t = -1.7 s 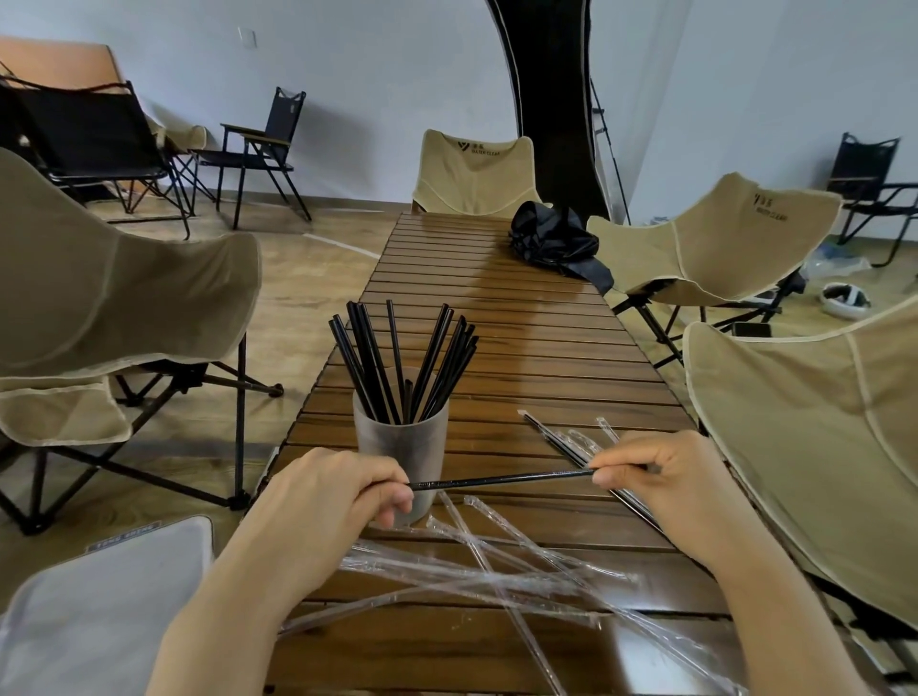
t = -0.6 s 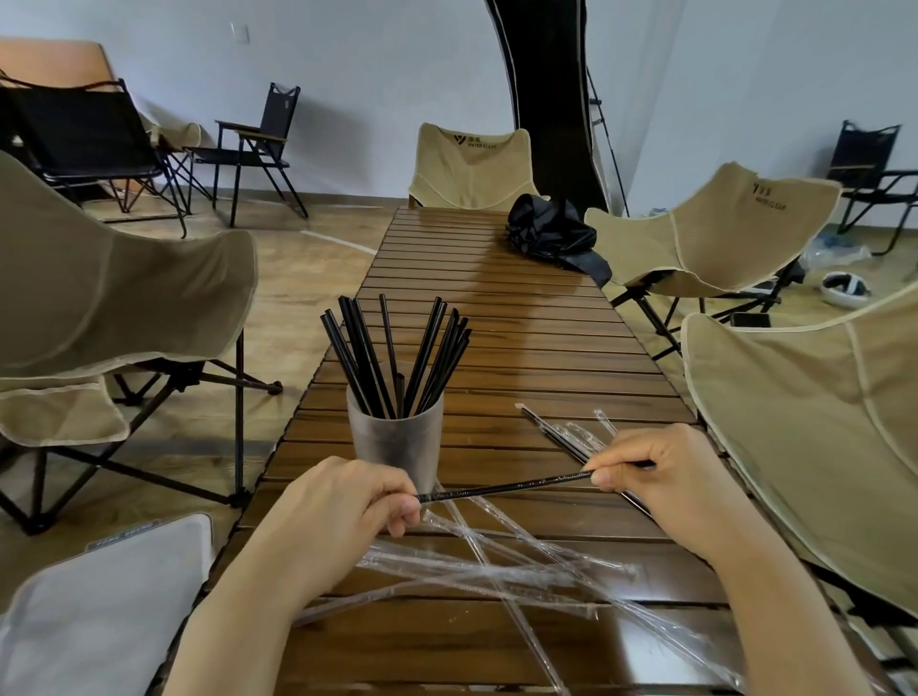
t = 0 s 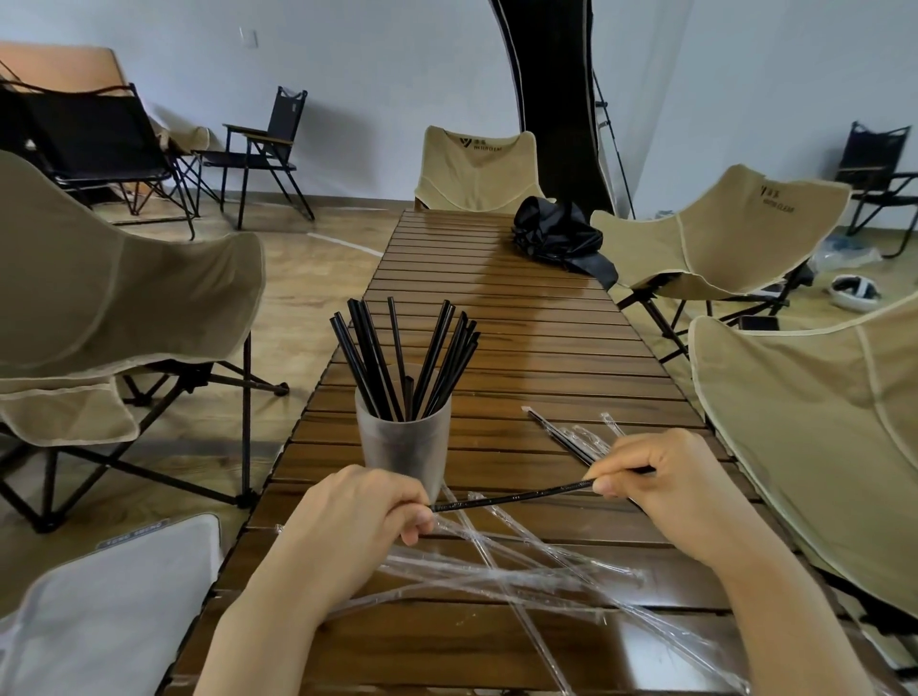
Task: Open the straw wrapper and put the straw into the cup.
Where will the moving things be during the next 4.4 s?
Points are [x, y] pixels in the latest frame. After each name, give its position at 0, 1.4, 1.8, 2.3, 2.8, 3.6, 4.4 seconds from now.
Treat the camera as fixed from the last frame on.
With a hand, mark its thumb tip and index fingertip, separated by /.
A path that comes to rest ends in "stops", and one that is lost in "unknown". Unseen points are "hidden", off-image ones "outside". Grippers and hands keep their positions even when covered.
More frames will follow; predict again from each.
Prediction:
black straw: [509, 498] [495, 502] [496, 493] [493, 467] [485, 457] [485, 454] [436, 426]
clear plastic straw wrapper: [515, 497] [503, 500] [503, 492] [502, 470] [494, 461] [499, 460] [508, 463]
left hand: [440, 498]/[440, 528] [423, 502]/[418, 539] [431, 501]/[427, 528] [412, 440]/[423, 452] [372, 399]/[381, 426] [376, 399]/[386, 414] [418, 412]/[425, 394]
right hand: [592, 480]/[576, 488] [577, 482]/[561, 489] [576, 486]/[562, 486] [566, 495]/[562, 494] [580, 505]/[567, 506] [590, 505]/[575, 494] [513, 477]/[504, 474]

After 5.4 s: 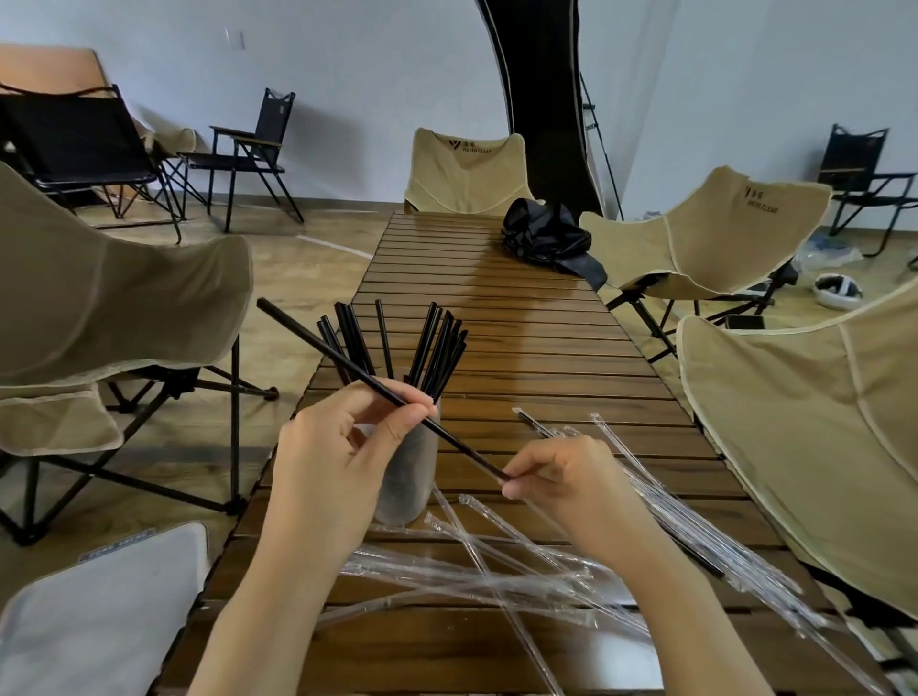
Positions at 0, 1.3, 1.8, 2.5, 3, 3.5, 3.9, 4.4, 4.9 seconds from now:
black straw: [390, 395] [369, 387] hidden hidden hidden hidden hidden hidden hidden
black straw: hidden [611, 487] [611, 487] [603, 483] [534, 512] [512, 502] [525, 507] [516, 515] [515, 516]
clear plastic straw wrapper: [538, 509] [627, 562] hidden hidden hidden hidden hidden hidden hidden
clear plastic straw wrapper: hidden [611, 487] [611, 487] [603, 483] [538, 512] [519, 503] [533, 505] [523, 513] [522, 515]
left hand: [420, 411]/[433, 398] [384, 409]/[366, 394] [434, 392]/[358, 370] [533, 503]/[550, 472] [507, 496]/[518, 503] [437, 497]/[432, 534] [455, 502]/[457, 527] [444, 513]/[448, 532] [462, 512]/[461, 535]
right hand: [499, 488]/[496, 487] [523, 514]/[525, 524] [600, 512]/[616, 481] [601, 486]/[599, 486] [562, 518]/[553, 516] [597, 498]/[582, 506] [613, 504]/[599, 514] [605, 504]/[588, 514] [588, 505]/[568, 512]

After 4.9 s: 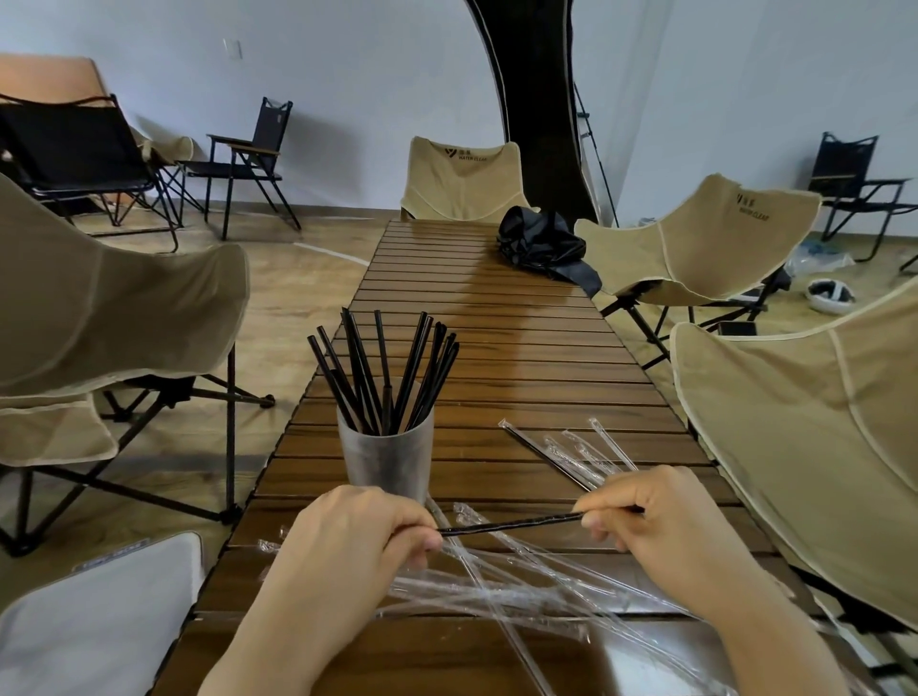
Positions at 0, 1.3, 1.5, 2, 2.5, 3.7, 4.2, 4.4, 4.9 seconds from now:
black straw: [506, 525] [489, 507] [491, 493] [486, 509] [484, 481] [453, 448] [352, 422] [375, 422] [375, 397]
clear plastic straw wrapper: [514, 524] [501, 509] [505, 494] [501, 509] [504, 486] [523, 474] [545, 511] [553, 509] [565, 522]
left hand: [454, 522]/[453, 544] [426, 511]/[429, 526] [393, 494]/[403, 489] [416, 508]/[424, 520] [390, 464]/[402, 450] [375, 426]/[389, 409] [270, 381]/[288, 369] [304, 381]/[318, 365] [402, 427]/[423, 412]
right hand: [580, 513]/[560, 521] [560, 509]/[542, 510] [571, 500]/[553, 498] [563, 505]/[543, 512] [563, 500]/[547, 506] [568, 500]/[553, 497] [554, 540]/[547, 514] [515, 523]/[508, 489] [509, 508]/[504, 510]

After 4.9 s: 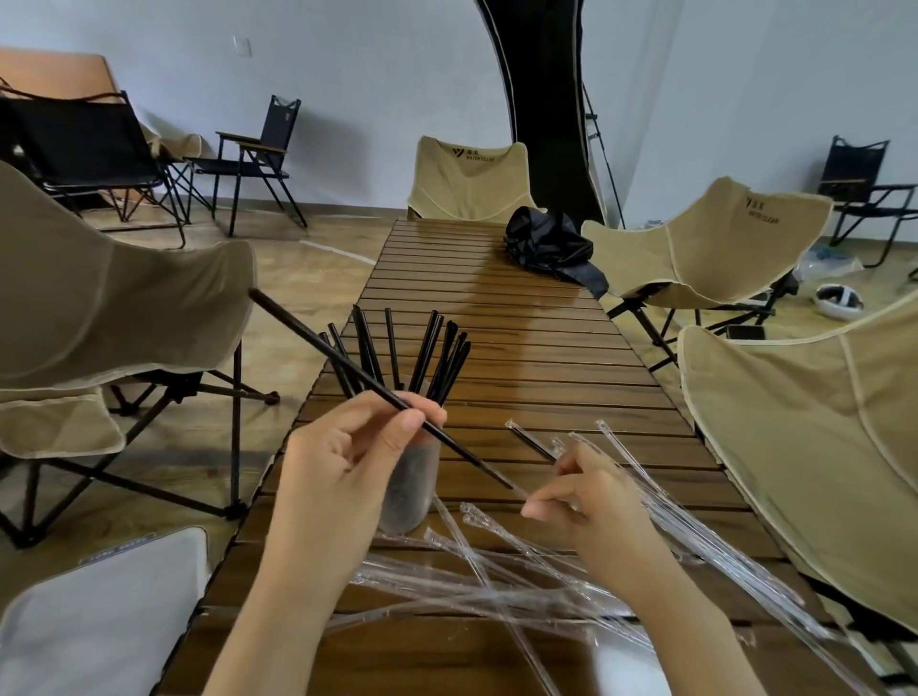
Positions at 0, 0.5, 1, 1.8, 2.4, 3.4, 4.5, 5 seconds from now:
black straw: [387, 395] [395, 437] [472, 494] [375, 410] hidden hidden hidden hidden
black straw: [548, 456] [548, 456] [548, 456] [548, 456] [597, 526] [481, 447] [512, 471] [506, 471]
clear plastic straw wrapper: [574, 524] [578, 553] hidden hidden hidden hidden hidden hidden
clear plastic straw wrapper: [548, 456] [548, 456] [548, 456] [548, 456] [597, 526] [481, 447] [521, 474] [515, 474]
left hand: [415, 425]/[435, 411] [400, 406]/[387, 356] [468, 479]/[484, 449] [402, 417]/[373, 388] [431, 417]/[370, 385] [370, 396]/[412, 394] [354, 404]/[395, 402] [396, 416]/[443, 415]
right hand: [518, 509]/[512, 510] [532, 511]/[528, 474] [500, 455]/[519, 373] [577, 524]/[596, 490] [618, 533]/[613, 525] [565, 491]/[548, 494] [581, 503]/[568, 516] [574, 502]/[560, 519]

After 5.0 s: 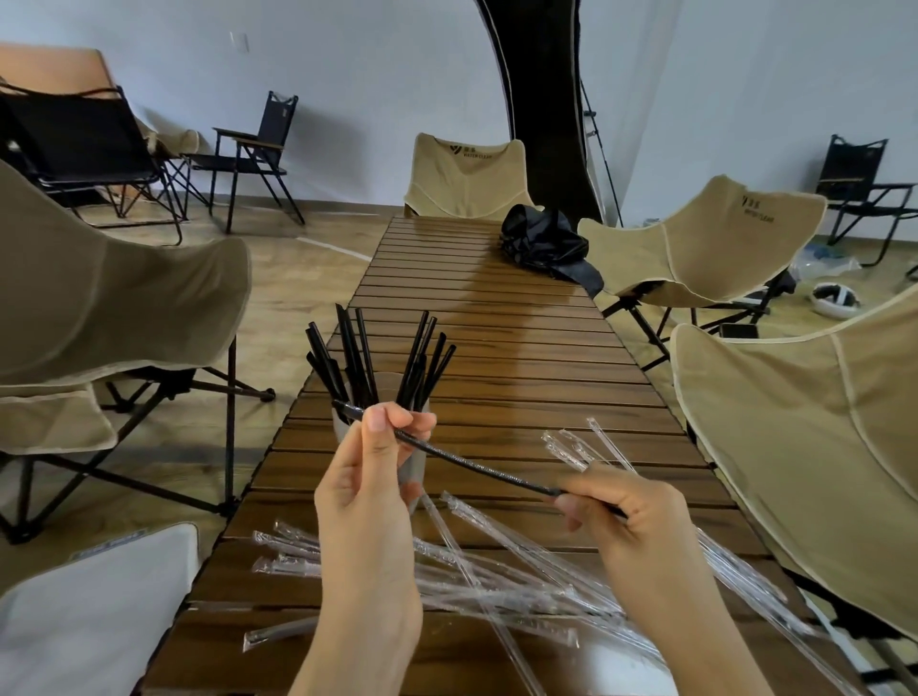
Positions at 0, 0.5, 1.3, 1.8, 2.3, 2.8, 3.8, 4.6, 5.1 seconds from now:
black straw: [476, 468] [490, 454] [498, 467] [484, 478] [434, 454] [424, 489] [268, 317] [365, 404] hidden
clear plastic straw wrapper: [485, 471] [508, 459] [516, 470] [512, 480] [554, 467] [597, 486] [557, 537] stops
left hand: [374, 414]/[421, 412] [350, 411]/[384, 408] [383, 452]/[373, 443] [368, 482]/[380, 477] [316, 440]/[320, 439] [363, 489]/[376, 503] [366, 409]/[371, 392] [393, 420]/[379, 397] [442, 505]/[431, 493]
right hand: [555, 499]/[540, 516] [579, 480]/[557, 473] [584, 482]/[566, 474] [594, 489]/[580, 486] [567, 503]/[558, 475] [592, 487]/[562, 493] [530, 492]/[516, 461] [586, 526]/[584, 504] [539, 554]/[562, 535]

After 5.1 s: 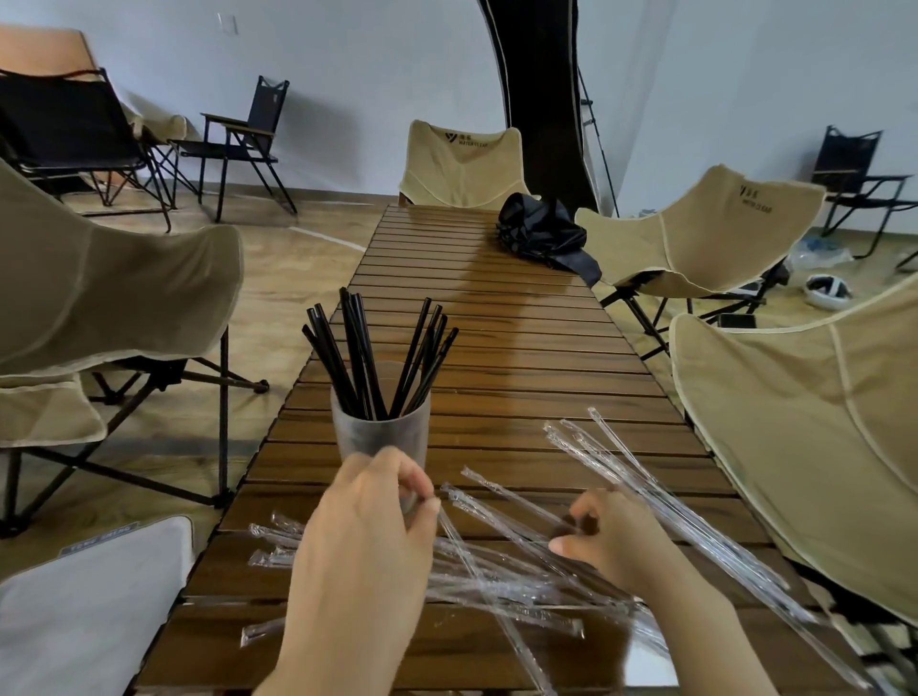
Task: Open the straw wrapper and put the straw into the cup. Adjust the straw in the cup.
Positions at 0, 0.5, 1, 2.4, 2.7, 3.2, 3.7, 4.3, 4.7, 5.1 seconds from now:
bunch of clear plastic wrappers: [488, 574] [475, 561] [490, 548] [652, 524] [647, 529] [659, 541] stops
frosted plastic cup: [382, 441] [382, 441] [382, 441] [382, 441] [382, 441] [385, 445] [407, 462] [486, 581] [496, 594] [494, 593]
bunch of black straws: [377, 367] [377, 367] [377, 367] [377, 367] [377, 367] [377, 367] [405, 371] [497, 464] [514, 474] [510, 474]
left hand: [446, 495]/[436, 483] [457, 654]/[460, 583] [453, 602]/[467, 541] [517, 512]/[531, 445] [496, 488]/[511, 433] [429, 437]/[326, 383] [461, 468]/[369, 374] [508, 625]/[521, 459] [492, 618]/[487, 434] [485, 505]/[479, 440]
right hand: [542, 544]/[565, 525] [461, 601]/[480, 520] [514, 543]/[499, 547] [618, 525]/[626, 530] [590, 537]/[626, 495] [513, 492]/[523, 429] [420, 472]/[441, 384] [518, 601]/[486, 478] [554, 516]/[522, 474] [560, 408]/[537, 389]

